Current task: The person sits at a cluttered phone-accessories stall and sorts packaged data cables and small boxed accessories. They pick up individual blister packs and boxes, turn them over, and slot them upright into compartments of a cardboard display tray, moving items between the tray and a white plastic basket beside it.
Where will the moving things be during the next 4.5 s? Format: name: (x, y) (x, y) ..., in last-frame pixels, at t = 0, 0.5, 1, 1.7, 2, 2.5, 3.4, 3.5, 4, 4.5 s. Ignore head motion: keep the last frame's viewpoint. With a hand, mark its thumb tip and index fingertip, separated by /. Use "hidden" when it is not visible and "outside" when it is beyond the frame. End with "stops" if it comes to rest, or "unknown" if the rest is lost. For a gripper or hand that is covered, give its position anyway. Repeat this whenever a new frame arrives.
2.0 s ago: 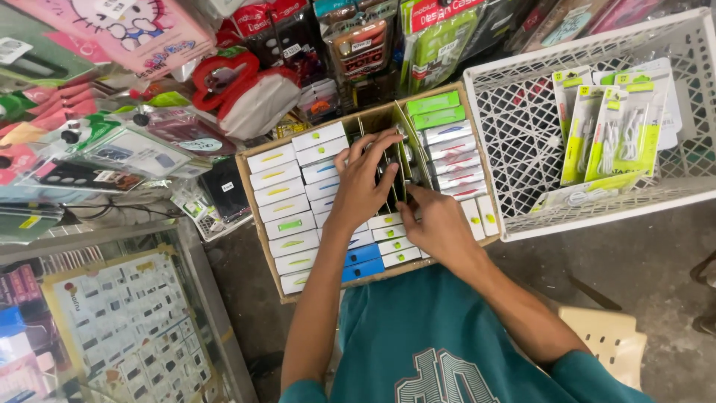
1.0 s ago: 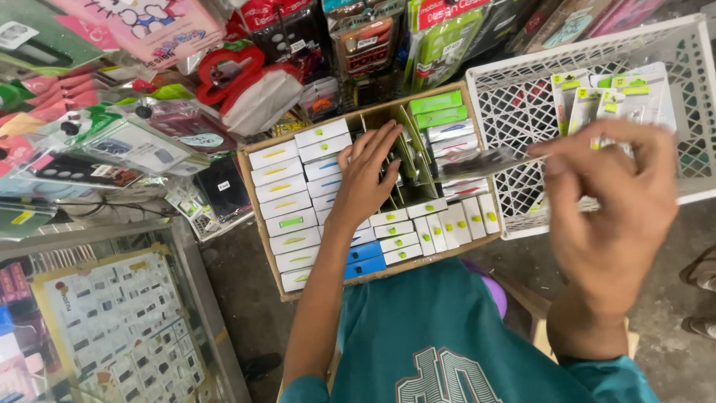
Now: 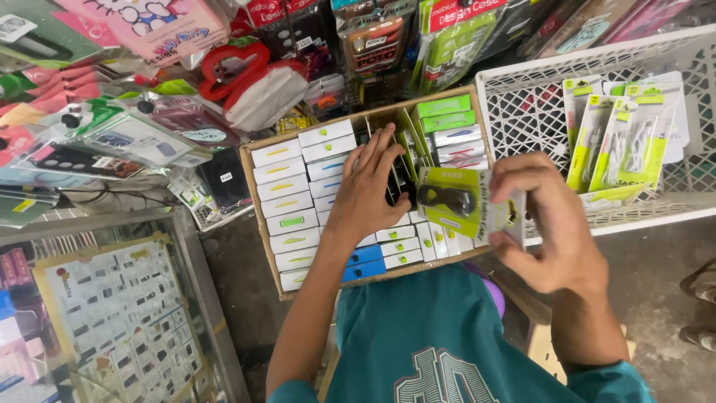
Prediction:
black data cable blister pack: (468, 204) (468, 201) (470, 196) (470, 191) (466, 190) (449, 185) (424, 187) (427, 182) (409, 174) (415, 166)
left hand: (405, 197)/(401, 151) (401, 205)/(406, 162) (400, 203)/(405, 157) (399, 201)/(402, 157) (399, 201)/(403, 156) (400, 201)/(403, 157) (400, 198)/(397, 134) (399, 189)/(391, 130) (399, 188)/(393, 129) (414, 198)/(381, 119)
right hand: (500, 235)/(502, 198) (510, 225)/(499, 183) (512, 215)/(495, 168) (516, 209)/(497, 161) (514, 207)/(495, 161) (487, 199)/(460, 163) (444, 198)/(416, 160) (451, 195)/(428, 147) (418, 214)/(403, 158) (419, 199)/(421, 180)

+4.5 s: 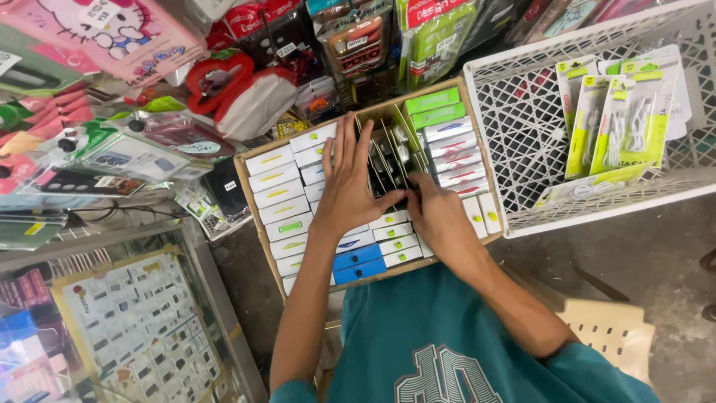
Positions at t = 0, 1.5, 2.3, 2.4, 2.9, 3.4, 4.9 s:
white data cable blister pack: (593, 185) (606, 172) (437, 209) (429, 210) (429, 178) (432, 205) (410, 212)
left hand: (406, 194)/(365, 118) (406, 194)/(397, 185) (378, 207)/(392, 181) (374, 204)/(392, 182) (401, 228)/(382, 162) (364, 240)/(393, 196) (373, 203)/(378, 186)
right hand: (410, 195)/(411, 176) (575, 177)/(566, 172) (482, 179)/(477, 177) (476, 182)/(471, 180) (488, 191)/(495, 149) (442, 203)/(451, 180) (418, 220)/(407, 197)

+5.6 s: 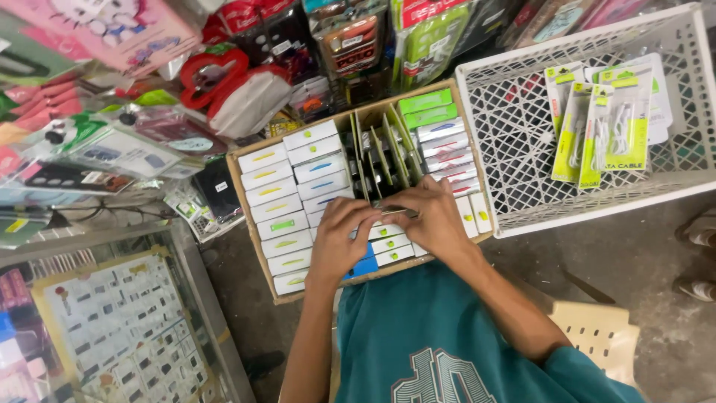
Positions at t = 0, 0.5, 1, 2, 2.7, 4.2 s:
white data cable blister pack: (596, 135) (596, 135) (608, 113) (421, 134) (363, 138) (393, 81)
left hand: (376, 217)/(375, 212) (414, 205)/(417, 193) (578, 174)/(587, 160) (405, 162)/(408, 142) (336, 153)/(391, 127) (359, 136)/(358, 116)
right hand: (393, 214)/(388, 205) (535, 139)/(547, 121) (584, 147)/(623, 136) (445, 173)/(457, 131) (397, 213)/(387, 170) (436, 50)/(412, 30)

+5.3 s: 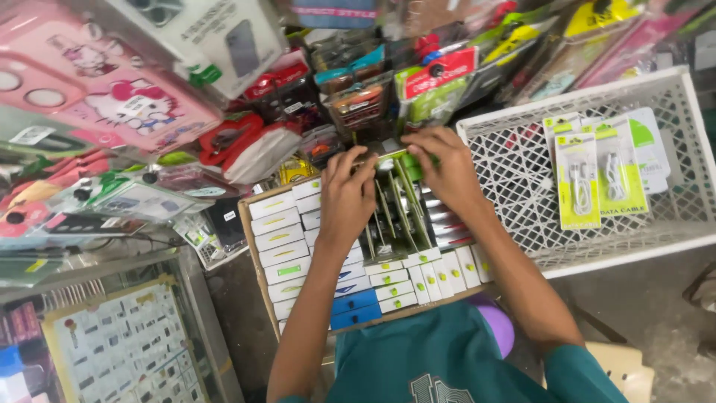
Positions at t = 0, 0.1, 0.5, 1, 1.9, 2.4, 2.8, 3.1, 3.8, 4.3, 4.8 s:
white data cable blister pack: (392, 157) (401, 152) (371, 153) (371, 153) (371, 153) (371, 153) hidden hidden hidden hidden hidden
white data cable blister pack: (577, 180) (577, 180) (565, 180) (558, 170) (373, 192) (435, 142) (385, 151) (360, 139) (332, 135) (326, 136) (351, 123)
left hand: (370, 179)/(380, 162) (381, 185)/(389, 165) (504, 224)/(519, 212) (539, 228)/(542, 201) (354, 214)/(354, 196) (334, 200)/(330, 181) (342, 201)/(341, 186) (339, 198)/(332, 177) (317, 170)/(303, 144) (346, 175)/(319, 149) (352, 193)/(344, 164)
right hand: (412, 152)/(406, 142) (447, 147)/(443, 133) (556, 190)/(600, 172) (545, 198)/(591, 172) (384, 258)/(398, 198) (468, 172)/(492, 148) (405, 156)/(409, 112) (380, 149)/(371, 91) (352, 140)/(307, 94) (350, 135)/(290, 104) (375, 126)/(339, 78)

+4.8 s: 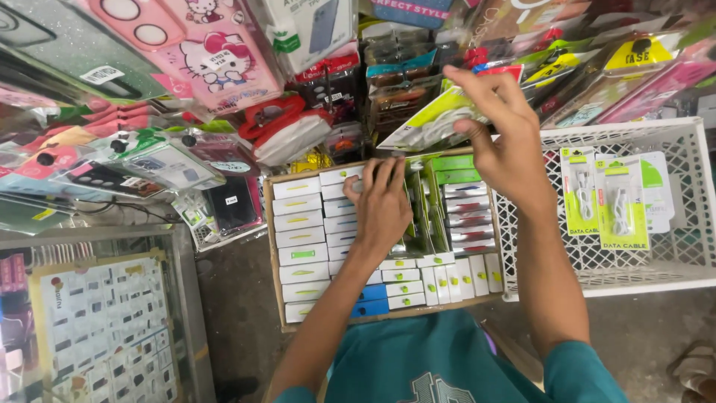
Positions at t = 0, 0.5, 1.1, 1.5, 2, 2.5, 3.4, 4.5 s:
white data cable blister pack: (436, 120) (418, 127) (411, 130) (409, 130) (404, 134) (403, 141) (448, 123) (445, 146)
left hand: (398, 190)/(398, 161) (393, 190)/(395, 168) (391, 192)/(373, 175) (390, 194)/(371, 173) (392, 193)/(392, 171) (395, 196)/(398, 179) (390, 199)/(395, 175) (390, 186)/(389, 142)
right hand: (458, 127)/(447, 73) (436, 132)/(439, 76) (430, 134)/(421, 79) (437, 134)/(400, 91) (431, 137)/(407, 88) (430, 145)/(386, 103) (454, 126)/(488, 89) (459, 131)/(475, 109)

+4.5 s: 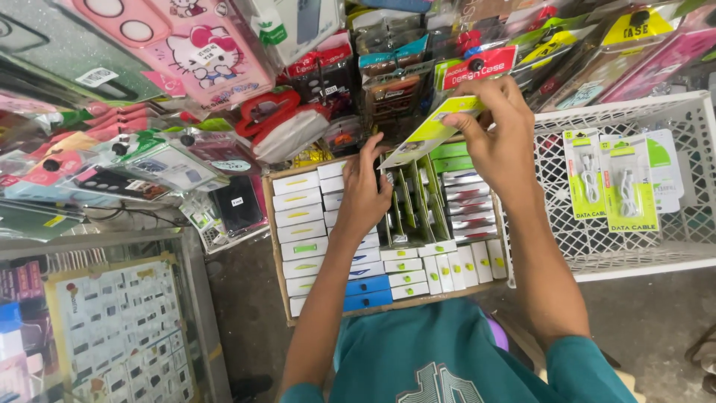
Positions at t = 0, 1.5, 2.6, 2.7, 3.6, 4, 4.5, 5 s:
white data cable blister pack: (431, 132) (401, 138) (425, 231) (429, 234) (446, 256) (460, 250) (452, 245) (458, 247)
left hand: (382, 178)/(377, 134) (386, 181)/(374, 144) (381, 245)/(377, 234) (380, 251)/(379, 235) (402, 241)/(393, 214) (390, 225)/(385, 205) (414, 230)/(409, 169) (392, 199)/(402, 171)
right hand: (443, 115)/(457, 91) (399, 131)/(405, 107) (433, 228)/(446, 210) (438, 230)/(448, 211) (477, 258)/(464, 248) (493, 251)/(486, 245) (498, 248)/(490, 242) (499, 250)/(489, 241)

